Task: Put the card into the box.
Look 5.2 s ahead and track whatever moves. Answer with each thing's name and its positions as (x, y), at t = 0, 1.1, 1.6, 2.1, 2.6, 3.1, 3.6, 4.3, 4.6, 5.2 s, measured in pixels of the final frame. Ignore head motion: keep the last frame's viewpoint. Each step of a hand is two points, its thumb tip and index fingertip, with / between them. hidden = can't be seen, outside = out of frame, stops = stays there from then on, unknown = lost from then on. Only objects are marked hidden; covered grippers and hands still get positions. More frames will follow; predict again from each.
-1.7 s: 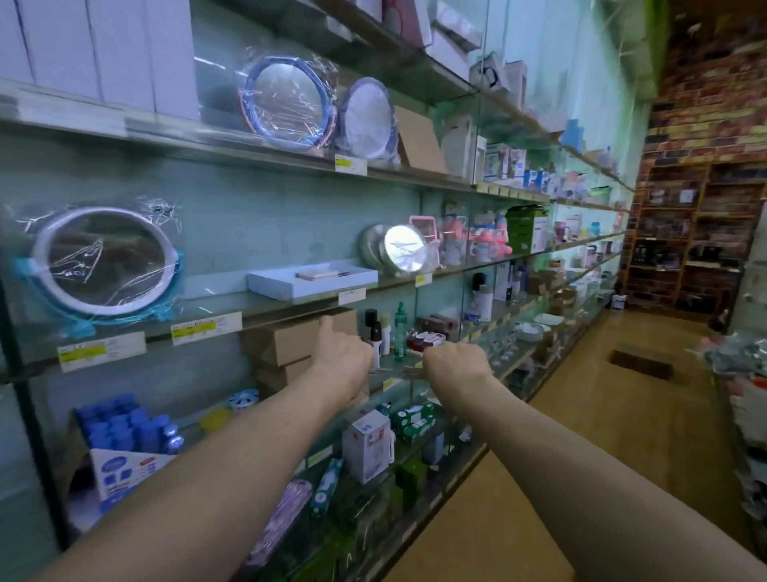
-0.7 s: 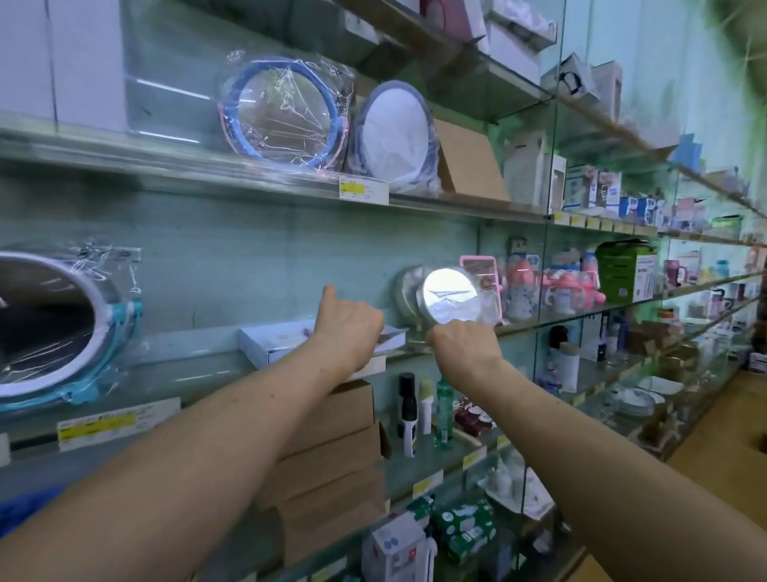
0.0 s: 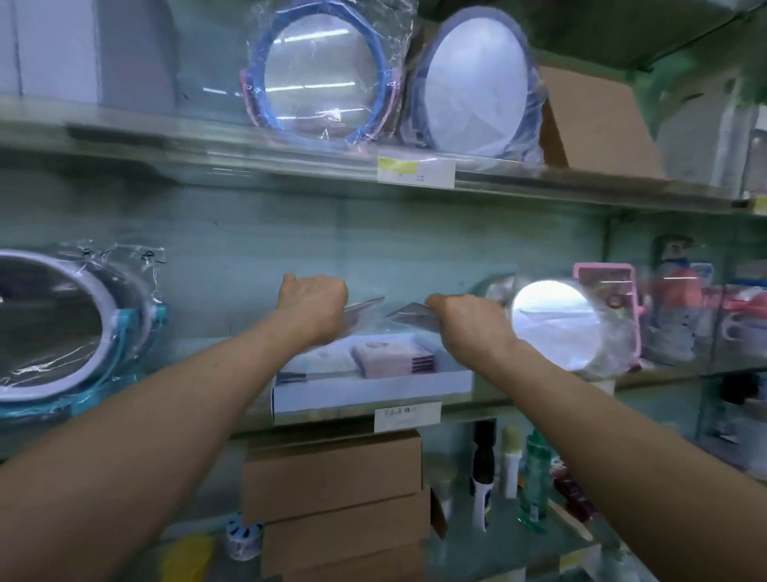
pale blue cartoon card: (362, 312) (356, 327) (340, 357) (331, 333) (288, 313) (325, 318) (343, 331) (346, 323) (344, 321) (342, 351)
pale blue cartoon card: (415, 317) (425, 317) (354, 329) (348, 320) (317, 347) (335, 357) (335, 357) (335, 357) (335, 357) hidden
left hand: (350, 306)/(327, 313) (327, 323)/(335, 315) (319, 340)/(325, 335) (320, 313)/(326, 326) (270, 314)/(256, 285) (300, 320)/(306, 314) (313, 329)/(303, 312) (317, 338)/(317, 329) (303, 322)/(306, 318) (314, 356)/(316, 346)
right hand: (457, 316)/(434, 302) (421, 301)/(415, 303) (385, 348)/(372, 310) (369, 330)/(347, 322) (361, 349)/(351, 355) (347, 315)/(341, 325) (366, 329)/(354, 322) (378, 320)/(359, 312) (364, 321)/(368, 331) (371, 337)/(357, 340)

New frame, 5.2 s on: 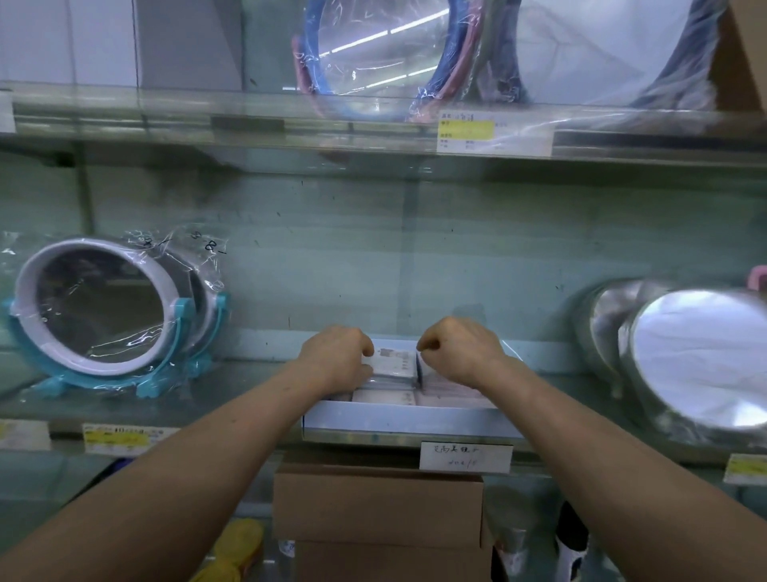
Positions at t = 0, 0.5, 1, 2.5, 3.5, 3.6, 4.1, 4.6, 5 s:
pale blue cartoon card: (391, 362) (393, 361) (405, 364) (305, 382) hidden hidden hidden hidden hidden
left hand: (364, 361)/(370, 350) (380, 366)/(373, 359) (379, 361)/(376, 361) outside outside outside outside outside outside
right hand: (431, 347)/(415, 347) (416, 368)/(394, 362) (422, 366)/(400, 367) outside outside outside outside outside outside

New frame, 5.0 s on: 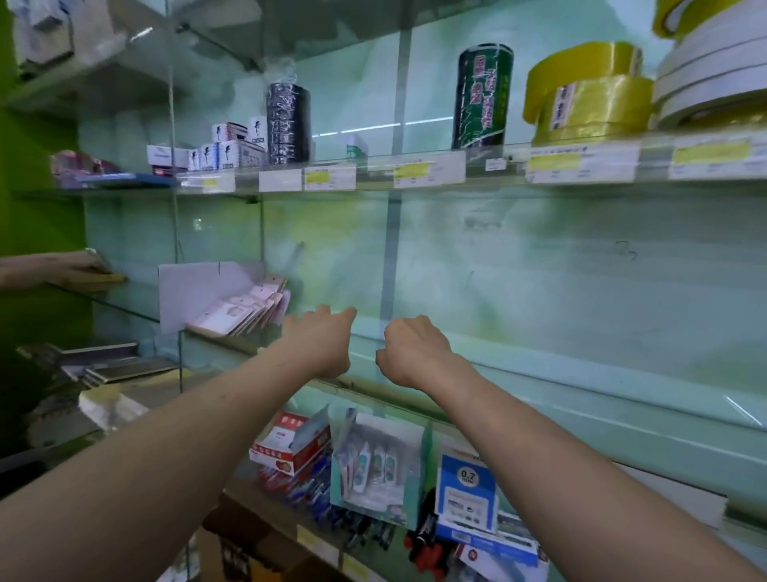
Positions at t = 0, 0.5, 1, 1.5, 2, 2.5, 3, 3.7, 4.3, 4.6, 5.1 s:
pink cartoon card packet: (223, 317) (223, 317) (223, 317) (223, 317) (223, 317) (226, 309) (236, 277) (234, 281) (265, 290) (291, 301) (387, 344)
pink-bordered cartoon card packet: hidden hidden hidden hidden hidden hidden (210, 311) (220, 316) (229, 305) (271, 271) (363, 312)
left hand: (338, 350)/(350, 309) (295, 324)/(308, 292) (280, 313)/(288, 293) (236, 313)/(250, 290) (221, 332)/(247, 299) (224, 322)/(239, 298) (243, 270)/(237, 270) (237, 324)/(235, 313) (229, 289)/(239, 287) (267, 279)/(277, 275) (353, 314)/(374, 308)
right hand: (392, 344)/(396, 351) (341, 314)/(345, 319) (314, 303)/(317, 304) (258, 307)/(268, 305) (223, 331)/(242, 315) (230, 323)/(247, 304) (249, 294)/(252, 286) (257, 288)/(251, 294) (284, 288)/(283, 286) (312, 301)/(308, 300) (423, 348)/(416, 340)

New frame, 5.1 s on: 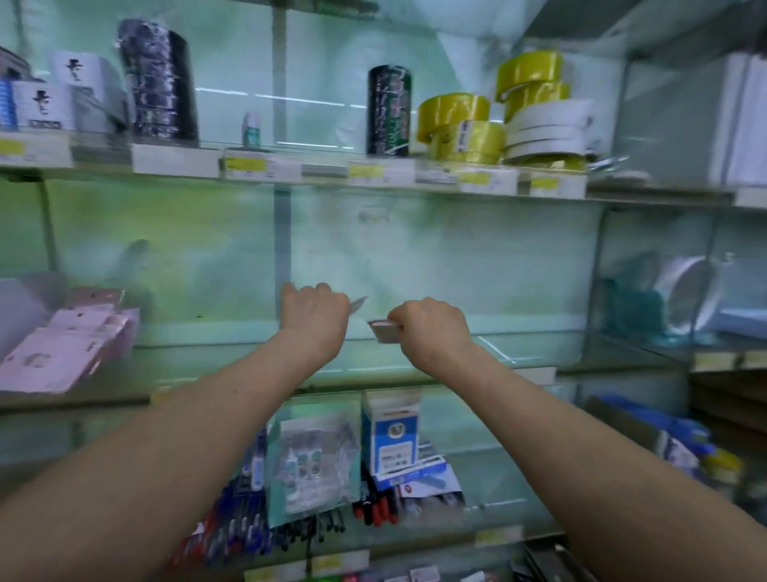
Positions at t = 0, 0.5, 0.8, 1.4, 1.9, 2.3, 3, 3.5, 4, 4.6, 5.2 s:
pink cartoon card packet: (386, 330) (650, 385) outside outside outside outside outside outside outside outside outside
pink-bordered cartoon card packet: (356, 306) (598, 361) hidden hidden hidden hidden outside outside outside outside outside
left hand: (321, 312)/(332, 303) (539, 360)/(546, 351) (663, 381)/(669, 375) outside outside outside outside outside outside outside outside
right hand: (414, 326)/(395, 323) (687, 385)/(646, 371) outside outside outside outside outside outside outside outside outside

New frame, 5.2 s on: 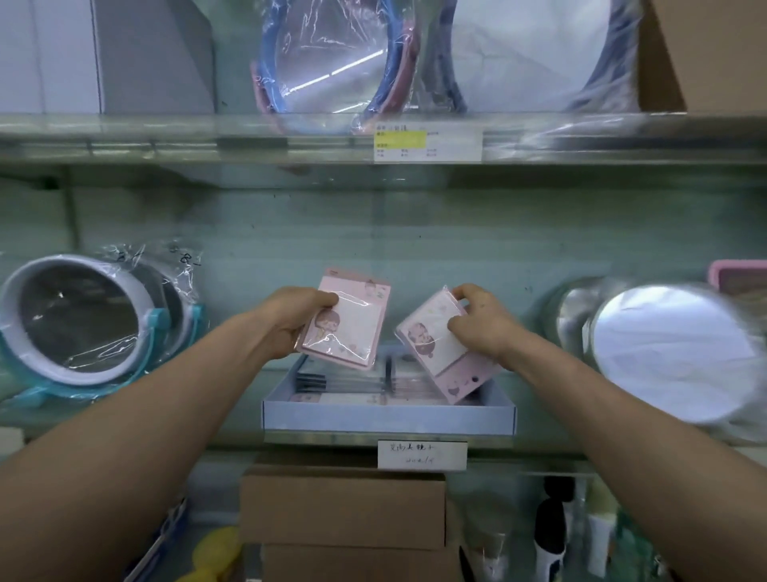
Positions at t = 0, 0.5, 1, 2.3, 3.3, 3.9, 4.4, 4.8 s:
pink cartoon card packet: (446, 344) (450, 348) (449, 353) (465, 350) (460, 348) (379, 347) (340, 396) (341, 397)
pink-bordered cartoon card packet: (346, 318) (355, 333) (355, 338) (339, 358) (339, 396) (337, 398) hidden hidden
left hand: (335, 304)/(337, 308) (335, 320)/(346, 319) (338, 326)/(347, 329) (318, 335)/(313, 321) (361, 380)/(367, 375) (361, 333)/(368, 325) (370, 376)/(376, 374) (367, 396)/(366, 383)
right hand: (458, 318)/(444, 300) (454, 318)/(443, 307) (458, 328)/(451, 304) (474, 317)/(470, 297) (469, 313)/(453, 294) (416, 342)/(419, 327) (382, 387)/(378, 398) (385, 400)/(376, 399)

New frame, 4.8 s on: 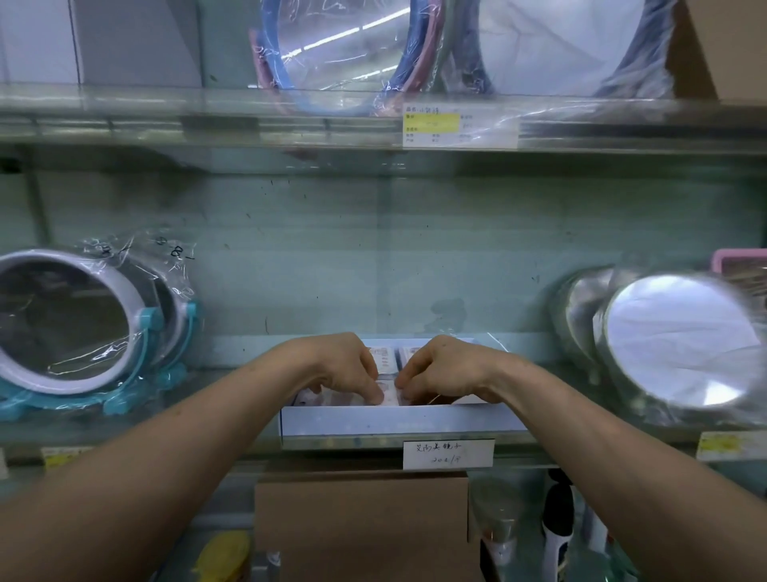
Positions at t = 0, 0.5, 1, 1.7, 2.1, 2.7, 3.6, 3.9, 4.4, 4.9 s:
left hand: (385, 394)/(380, 380) (377, 396)/(364, 386) (357, 351)/(347, 343) (152, 411)/(146, 370) outside outside outside outside outside outside
right hand: (406, 399)/(396, 398) (406, 390)/(386, 397) (421, 373)/(387, 374) (210, 397)/(197, 399) outside outside outside outside outside outside

